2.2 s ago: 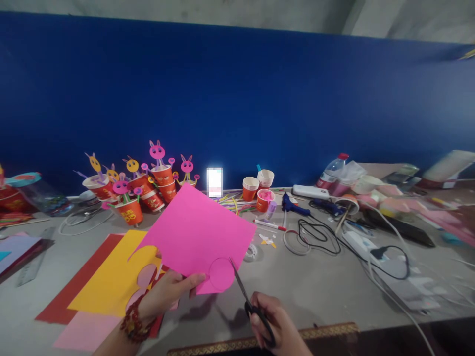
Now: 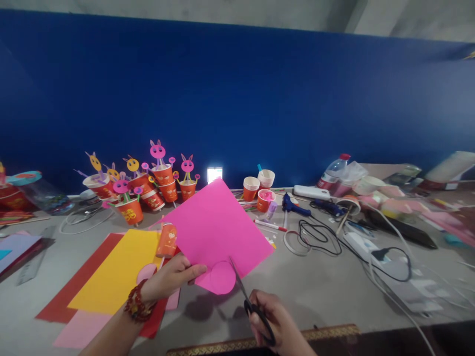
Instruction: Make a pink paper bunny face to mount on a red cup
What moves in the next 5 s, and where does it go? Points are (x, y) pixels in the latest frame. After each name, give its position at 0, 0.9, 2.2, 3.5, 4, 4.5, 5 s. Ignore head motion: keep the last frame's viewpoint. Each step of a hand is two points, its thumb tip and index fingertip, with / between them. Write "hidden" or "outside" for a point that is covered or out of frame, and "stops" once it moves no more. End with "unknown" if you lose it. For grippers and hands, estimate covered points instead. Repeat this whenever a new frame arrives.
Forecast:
bright pink paper sheet: (217, 231) (224, 230) (235, 235) (248, 244) (250, 245) (252, 244) (254, 241)
left hand: (205, 266)/(185, 282) (207, 262)/(189, 271) (210, 252)/(203, 270) (216, 247)/(213, 259) (218, 248)/(215, 262) (215, 245)/(217, 255) (223, 259)/(226, 267)
right hand: (252, 314)/(255, 317) (253, 314)/(257, 320) (251, 314)/(254, 319) (251, 317)/(254, 324) (249, 316)/(249, 323) (250, 316)/(250, 325) (247, 315)/(241, 322)

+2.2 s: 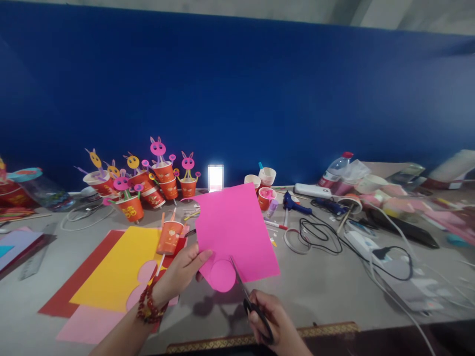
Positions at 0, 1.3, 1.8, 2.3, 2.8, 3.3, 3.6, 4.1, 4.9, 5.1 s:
bright pink paper sheet: (236, 233) (248, 242) (251, 244) (253, 242) (255, 239) (256, 233) (256, 239) (255, 237) (260, 238) (259, 238)
pink paper circle: (223, 276) (222, 277) (223, 279) (225, 275) (225, 269) (222, 263) (225, 269) stops
left hand: (211, 250)/(203, 267) (217, 245)/(213, 257) (219, 246)/(215, 260) (216, 243)/(217, 252) (224, 257)/(226, 265) (220, 252)/(220, 263) (226, 256)/(224, 269) (228, 257)/(225, 271) stops
right hand: (251, 311)/(254, 316) (251, 314)/(254, 321) (250, 314)/(249, 320) (250, 313)/(250, 322) (247, 313)/(241, 319) (258, 312)/(248, 318) (252, 311)/(246, 311) (251, 307)/(247, 310) stops

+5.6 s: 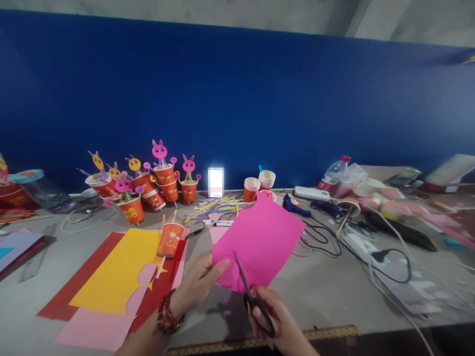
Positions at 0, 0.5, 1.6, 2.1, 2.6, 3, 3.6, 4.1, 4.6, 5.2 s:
bright pink paper sheet: (259, 242) (260, 247) (259, 251) (261, 256) (262, 260) (261, 265) (257, 265) (253, 265) stops
pink paper circle: (226, 273) (225, 274) (226, 278) (225, 278) (223, 278) (223, 278) (223, 263) stops
right hand: (252, 307)/(251, 314) (252, 308)/(254, 314) (252, 305)/(257, 312) (254, 310)/(257, 315) (253, 311)/(258, 317) (254, 313)/(258, 318) (246, 303)/(245, 313) (247, 300)/(244, 307) stops

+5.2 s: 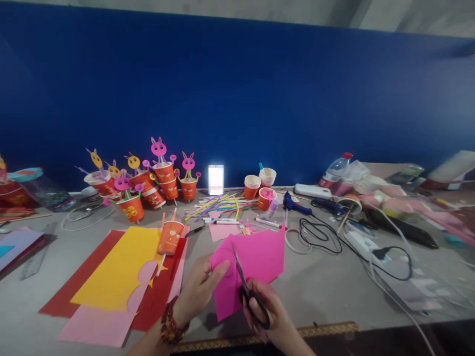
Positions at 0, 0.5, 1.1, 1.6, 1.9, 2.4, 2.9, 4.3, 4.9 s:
bright pink paper sheet: (250, 264) (255, 269) (251, 275) (250, 274) (250, 274) (252, 275) (247, 280) (242, 281) (241, 282)
left hand: (226, 261)/(223, 278) (222, 253)/(227, 263) (224, 253)/(226, 268) (226, 252)/(228, 269) (225, 252)/(227, 268) (224, 253)/(228, 267) (225, 252)/(228, 265) (223, 251)/(224, 263) (222, 252)/(219, 267)
right hand: (249, 298)/(246, 306) (244, 301)/(246, 310) (246, 302)/(249, 307) (249, 301)/(250, 307) (249, 301)/(251, 308) (250, 302)/(252, 311) (251, 305)/(254, 310) (248, 293)/(253, 302) (250, 299)/(256, 306)

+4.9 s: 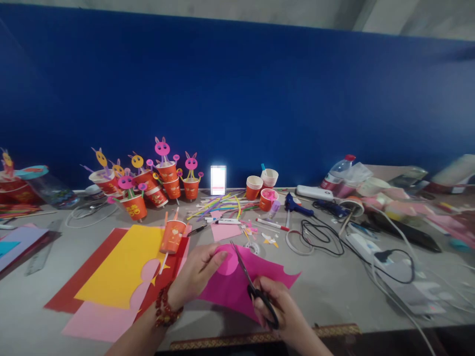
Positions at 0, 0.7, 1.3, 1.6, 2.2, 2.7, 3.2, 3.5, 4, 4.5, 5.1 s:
bright pink paper sheet: (243, 281) (240, 286) (235, 294) (234, 296) (232, 301) (232, 302) (231, 302) (232, 302) (231, 301) stops
pink paper circle: (228, 261) (229, 267) (227, 266) (227, 268) (226, 268) (224, 269) (222, 270) (221, 270) (218, 269) (217, 271) (214, 271)
left hand: (225, 251)/(221, 266) (229, 256)/(222, 271) (227, 252)/(214, 267) (227, 254)/(216, 269) (227, 255)/(213, 270) (226, 254)/(211, 267) (226, 256)/(212, 269) (226, 256)/(210, 268) stops

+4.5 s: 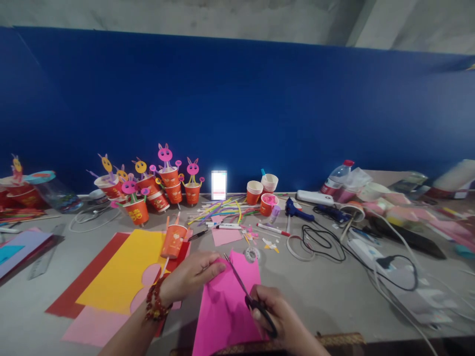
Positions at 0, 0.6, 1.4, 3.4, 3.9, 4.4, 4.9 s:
bright pink paper sheet: (230, 306) (229, 304) (230, 292) hidden (114, 293) stops
black-handled scissors: (249, 296) (245, 294) (268, 263) (276, 282) (278, 273) (270, 261) (270, 261)
pink paper circle: (217, 276) (215, 276) (205, 283) (218, 273) (227, 263) (231, 262) (229, 266)
left hand: (224, 263)/(210, 275) (222, 263)/(208, 274) (204, 277)/(207, 282) unknown
right hand: (252, 310)/(262, 314) (245, 306)/(260, 311) (262, 272)/(266, 258) (292, 291)/(288, 285) (287, 279)/(284, 272) (237, 263)/(237, 263) (231, 225)/(229, 225)

